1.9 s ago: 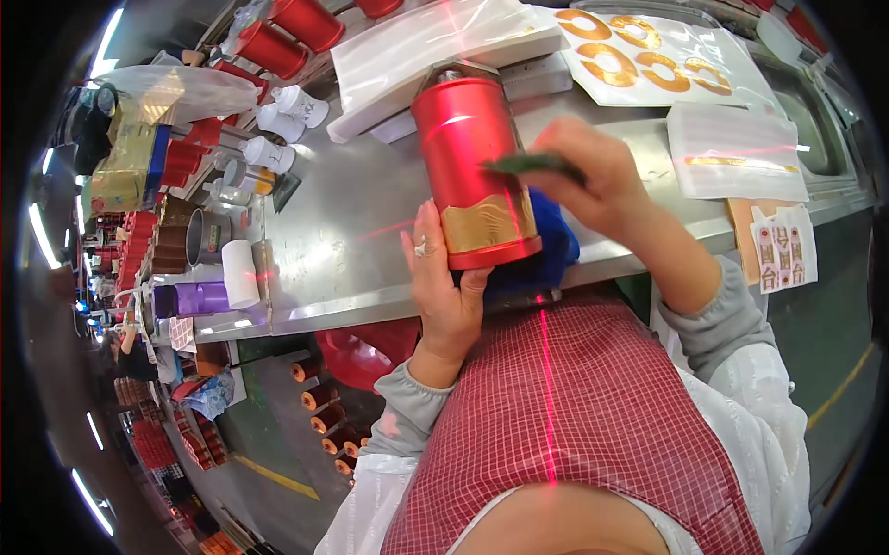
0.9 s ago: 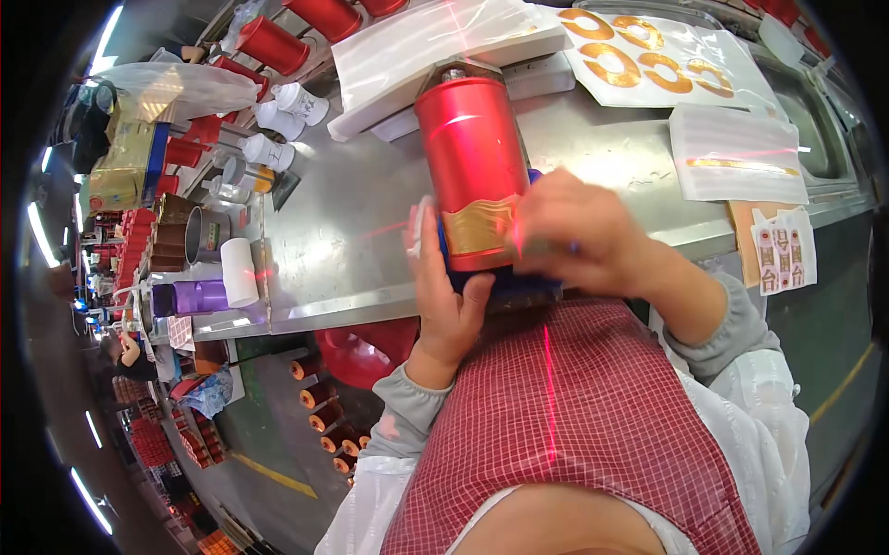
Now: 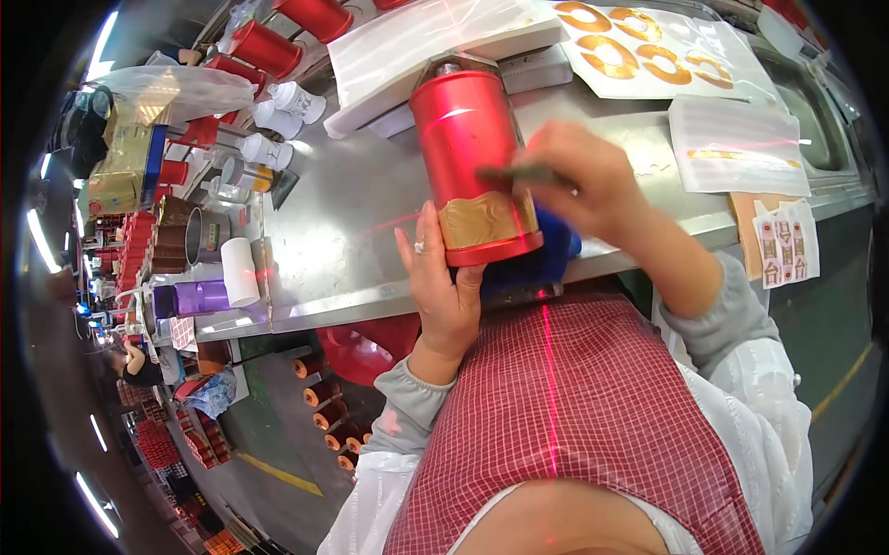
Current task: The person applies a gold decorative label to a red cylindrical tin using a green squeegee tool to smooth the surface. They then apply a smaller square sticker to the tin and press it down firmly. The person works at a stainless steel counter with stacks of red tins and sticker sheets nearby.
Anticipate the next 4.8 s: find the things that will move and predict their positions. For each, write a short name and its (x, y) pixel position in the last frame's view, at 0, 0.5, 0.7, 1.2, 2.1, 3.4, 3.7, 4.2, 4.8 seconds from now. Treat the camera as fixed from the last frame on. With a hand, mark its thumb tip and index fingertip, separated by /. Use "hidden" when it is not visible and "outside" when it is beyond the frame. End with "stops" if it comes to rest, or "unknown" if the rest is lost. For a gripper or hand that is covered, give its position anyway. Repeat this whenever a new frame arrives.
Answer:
green squeegee: (528, 176) (532, 196) (530, 150) (534, 173) (525, 180) (537, 221) (542, 241) (561, 203) (547, 187)
left hand: (482, 260)/(426, 206) (484, 259)/(430, 208) (494, 259)/(427, 205) (481, 260)/(426, 207) (495, 255)/(423, 201) (478, 259)/(431, 208) (469, 260)/(431, 207) (468, 260)/(444, 209) (475, 261)/(431, 207)
right hand: (524, 195)/(525, 172) (525, 202)/(520, 183) (523, 206)/(522, 185) (527, 190)/(523, 172) (520, 211)/(515, 191) (533, 222)/(528, 198) (543, 232)/(537, 210) (556, 232)/(553, 211) (545, 200)/(546, 195)

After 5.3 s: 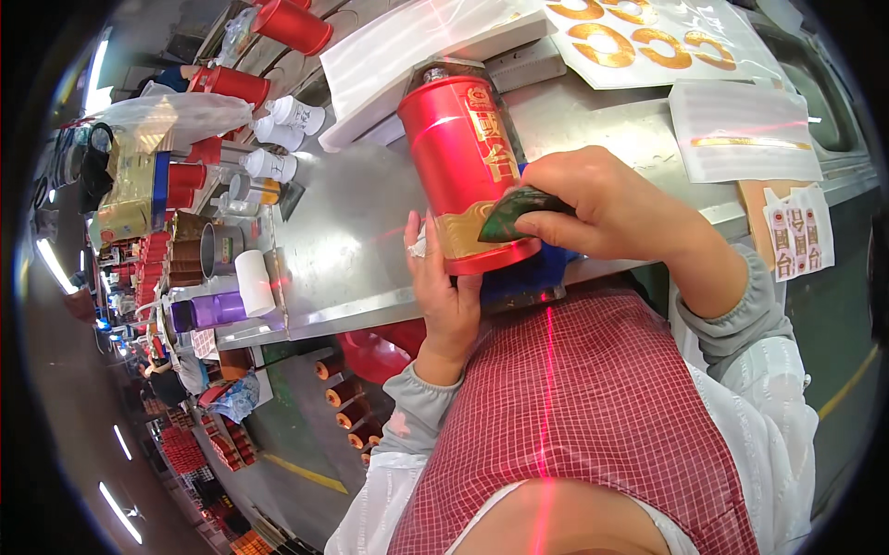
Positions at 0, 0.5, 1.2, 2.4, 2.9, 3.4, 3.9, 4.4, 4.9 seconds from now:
green squeegee: (525, 212) (535, 190) (553, 154) hidden hidden hidden hidden hidden hidden
left hand: (485, 266)/(430, 212) (488, 263)/(431, 209) (500, 277)/(455, 226) (509, 271)/(508, 232) (470, 278)/(436, 239) (467, 282)/(439, 246) (458, 287)/(451, 262) (465, 281)/(467, 263) (470, 279)/(475, 264)
right hand: (527, 231)/(541, 207) (536, 206)/(536, 183) (540, 153)/(533, 131) (537, 250)/(515, 176) (540, 247)/(519, 175) (532, 249)/(521, 172) (519, 254)/(498, 184) (525, 256)/(508, 167) (527, 250)/(519, 164)

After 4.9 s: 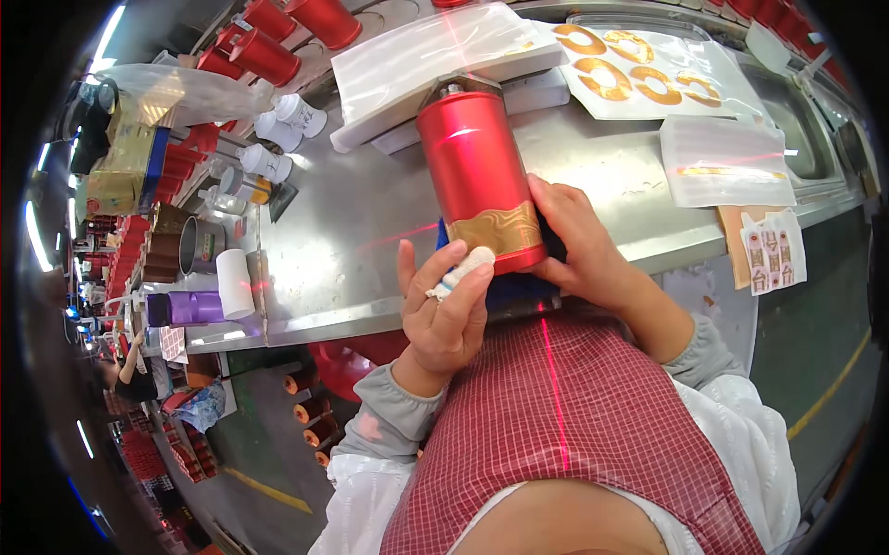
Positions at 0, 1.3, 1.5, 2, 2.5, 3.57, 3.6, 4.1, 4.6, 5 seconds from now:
green squeegee: hidden (552, 211) (558, 247) hidden hidden (573, 224) (571, 225) (576, 206) hidden hidden
thin gold label strip: (731, 172) (731, 172) (731, 172) (731, 172) (721, 168) (528, 278) (527, 280) (525, 286) (528, 263) (532, 260)
left hand: (477, 284)/(484, 269) (495, 277)/(430, 219) (477, 270)/(426, 221) (463, 275)/(425, 222) (462, 276)/(425, 223) (499, 299)/(489, 220) (511, 294)/(499, 230) (525, 278)/(517, 246) (475, 275)/(466, 272) (476, 280)/(456, 239)
right hand: (526, 261)/(528, 179) (552, 234)/(547, 213) (559, 262)/(552, 231) (744, 190)/(732, 165) (721, 184)/(715, 160) (571, 294)/(576, 281) (571, 293)/(574, 280) (564, 273)/(557, 269) (562, 259)/(569, 254) (565, 255)/(572, 250)

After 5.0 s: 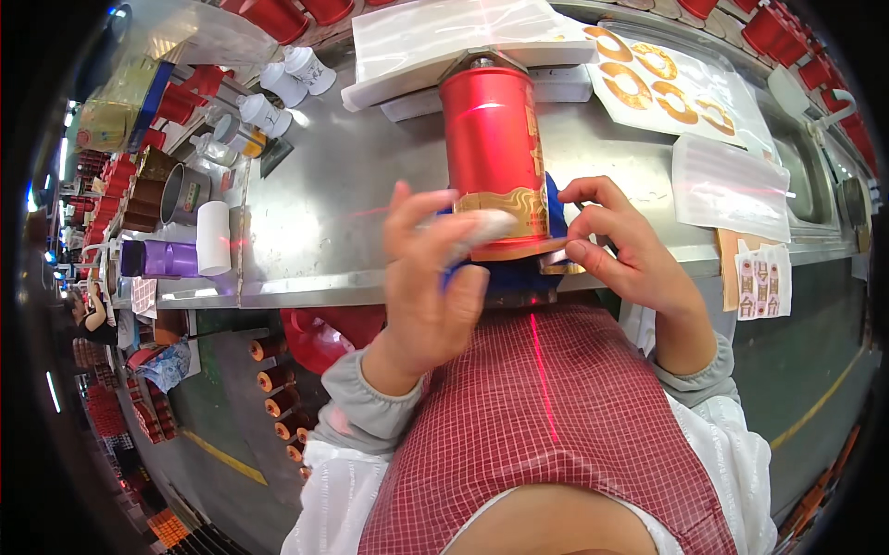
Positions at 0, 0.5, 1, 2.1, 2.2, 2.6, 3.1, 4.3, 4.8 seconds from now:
green squeegee: hidden hidden (622, 193) (603, 233) (585, 239) (605, 229) hidden hidden hidden
thin gold label strip: (542, 250) (539, 252) (543, 255) (518, 259) (521, 257) (532, 250) (526, 252) (541, 248) (563, 244)
left hand: (480, 262)/(468, 215) (425, 259)/(410, 207) (496, 244)/(446, 185) (475, 245)/(448, 192) (482, 245)/(447, 190) (486, 237)/(446, 187) (471, 232)/(447, 188) (490, 281)/(496, 271) (517, 256)/(529, 228)
right hand: (570, 251)/(577, 247) (567, 251)/(575, 247) (605, 212)/(596, 179) (580, 254)/(574, 224) (555, 270)/(566, 238) (570, 252)/(589, 242) (574, 250)/(579, 244) (572, 250)/(577, 246) (566, 250)/(576, 243)

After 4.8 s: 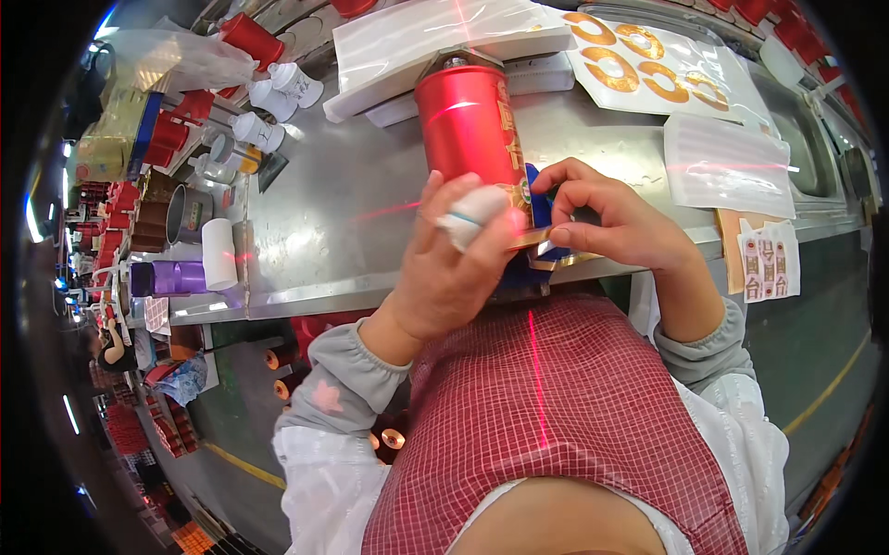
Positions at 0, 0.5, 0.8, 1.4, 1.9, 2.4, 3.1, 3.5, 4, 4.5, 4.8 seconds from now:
green squeegee: hidden (585, 196) (583, 192) (600, 190) (608, 195) (601, 196) (596, 195) (589, 195) (586, 196) (585, 195) (600, 202)
thin gold label strip: (539, 239) (545, 234) (557, 228) (558, 229) (561, 230) (549, 230) (548, 231) (546, 231) (543, 232) (537, 233) (530, 235)
left hand: (505, 252)/(510, 224) (486, 279)/(492, 275) (508, 259)/(518, 244) (497, 276)/(513, 274) (494, 275)/(519, 272) (477, 279)/(494, 276) (479, 274)/(495, 280) (483, 272)/(503, 278) (482, 273)/(495, 280) (476, 279)/(492, 283) (474, 281)/(488, 280)
right hand: (554, 242)/(565, 234) (592, 229)/(606, 229) (587, 226)/(598, 228) (605, 226)/(616, 227) (613, 232)/(628, 229) (603, 229)/(616, 230) (596, 228)/(610, 229) (589, 227)/(603, 229) (584, 229)/(604, 229) (585, 227)/(605, 228) (578, 228)/(598, 230)

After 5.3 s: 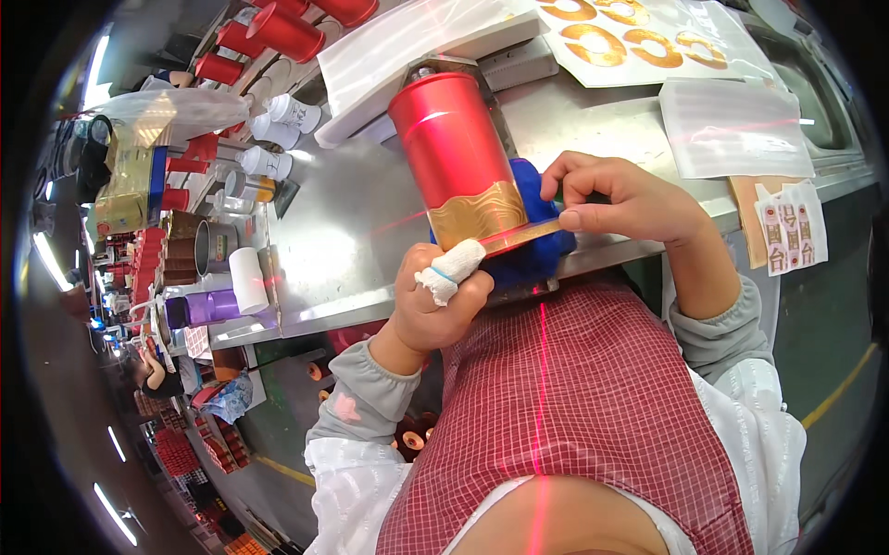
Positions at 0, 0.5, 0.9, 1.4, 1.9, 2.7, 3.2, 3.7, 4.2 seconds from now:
thin gold label strip: (521, 236) (515, 237) (524, 235) (520, 236) (512, 241) (498, 248) (494, 246) (490, 244) (486, 242)
left hand: (477, 289)/(486, 285) (477, 287)/(487, 286) (485, 283)/(495, 283) (487, 284)/(504, 275) (505, 273)/(527, 272) (473, 278)/(452, 251) (521, 278)/(539, 266) (511, 265)/(530, 254) (500, 245)/(444, 192)
right hand: (567, 226)/(592, 226) (560, 228)/(586, 227) (557, 229)/(580, 227) (549, 229)/(574, 226) (554, 229)/(574, 224) (527, 253)/(551, 232) (530, 246)/(548, 228) (543, 235)/(540, 213) (539, 201)/(538, 156)

